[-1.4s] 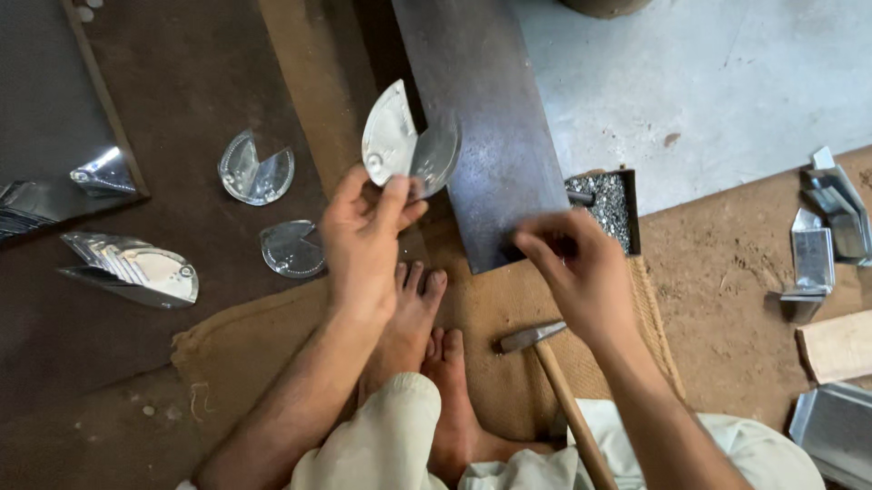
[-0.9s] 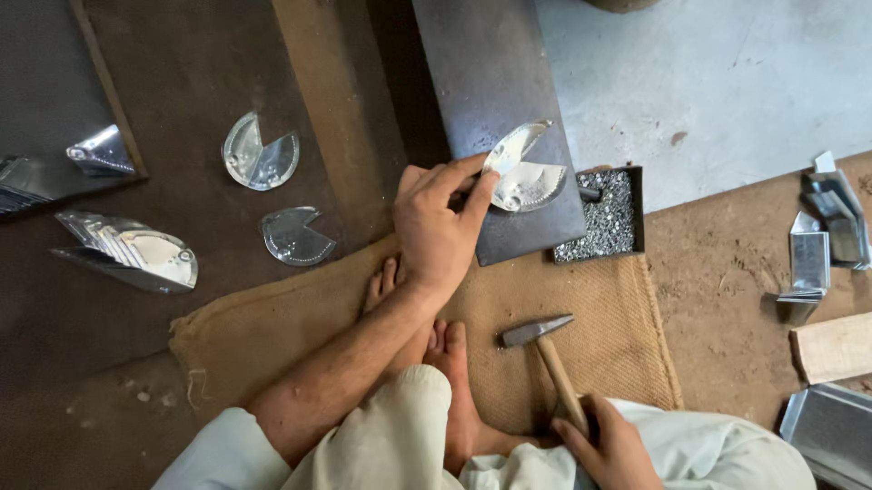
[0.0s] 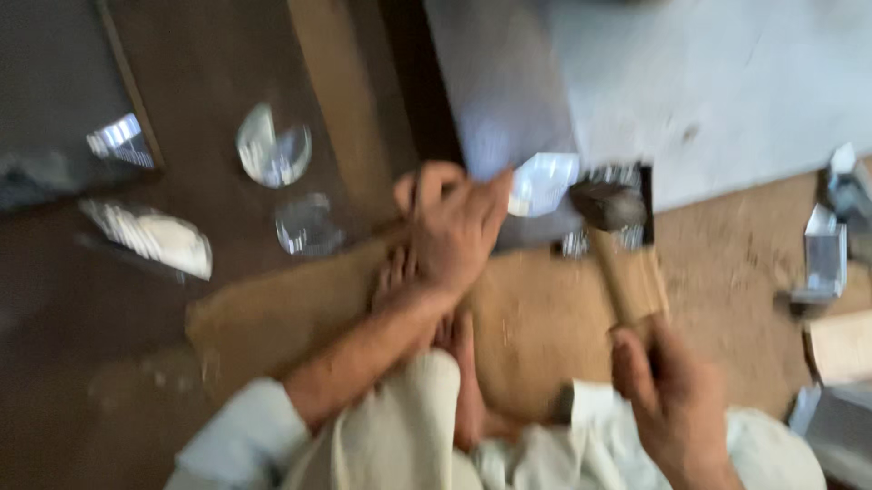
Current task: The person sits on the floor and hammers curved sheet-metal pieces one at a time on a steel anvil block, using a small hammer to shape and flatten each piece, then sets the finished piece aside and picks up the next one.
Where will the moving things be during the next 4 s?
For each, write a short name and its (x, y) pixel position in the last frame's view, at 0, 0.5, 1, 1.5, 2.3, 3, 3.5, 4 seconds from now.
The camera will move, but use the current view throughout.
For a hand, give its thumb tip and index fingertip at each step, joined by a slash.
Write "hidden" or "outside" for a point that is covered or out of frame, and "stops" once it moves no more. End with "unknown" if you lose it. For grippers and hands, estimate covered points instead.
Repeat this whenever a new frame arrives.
small wooden-handled hammer: (620, 265) (592, 248) (560, 306) (534, 351) (534, 351) (546, 356) (625, 306) (596, 251)
folded curved sheet-metal piece: (541, 184) (545, 177) (543, 186) (203, 229) (183, 250) stops
folded curved sheet-metal piece: (308, 226) (308, 226) (308, 226) (308, 226) (309, 233) (331, 229) (491, 224) (497, 226)
left hand: (509, 185)/(512, 171) (509, 190)/(508, 176) (509, 200)/(510, 181) (211, 262)/(177, 271) (325, 248)/(265, 190) (324, 246)/(306, 241) (474, 203)/(474, 201) (481, 202)/(475, 203)
right hand: (614, 327)/(617, 337) (589, 311)/(586, 330) (599, 334)/(605, 338) (401, 294)/(408, 291) (531, 214)/(533, 202) (574, 351)/(587, 321) (642, 392)/(629, 391) (626, 335)/(620, 362)

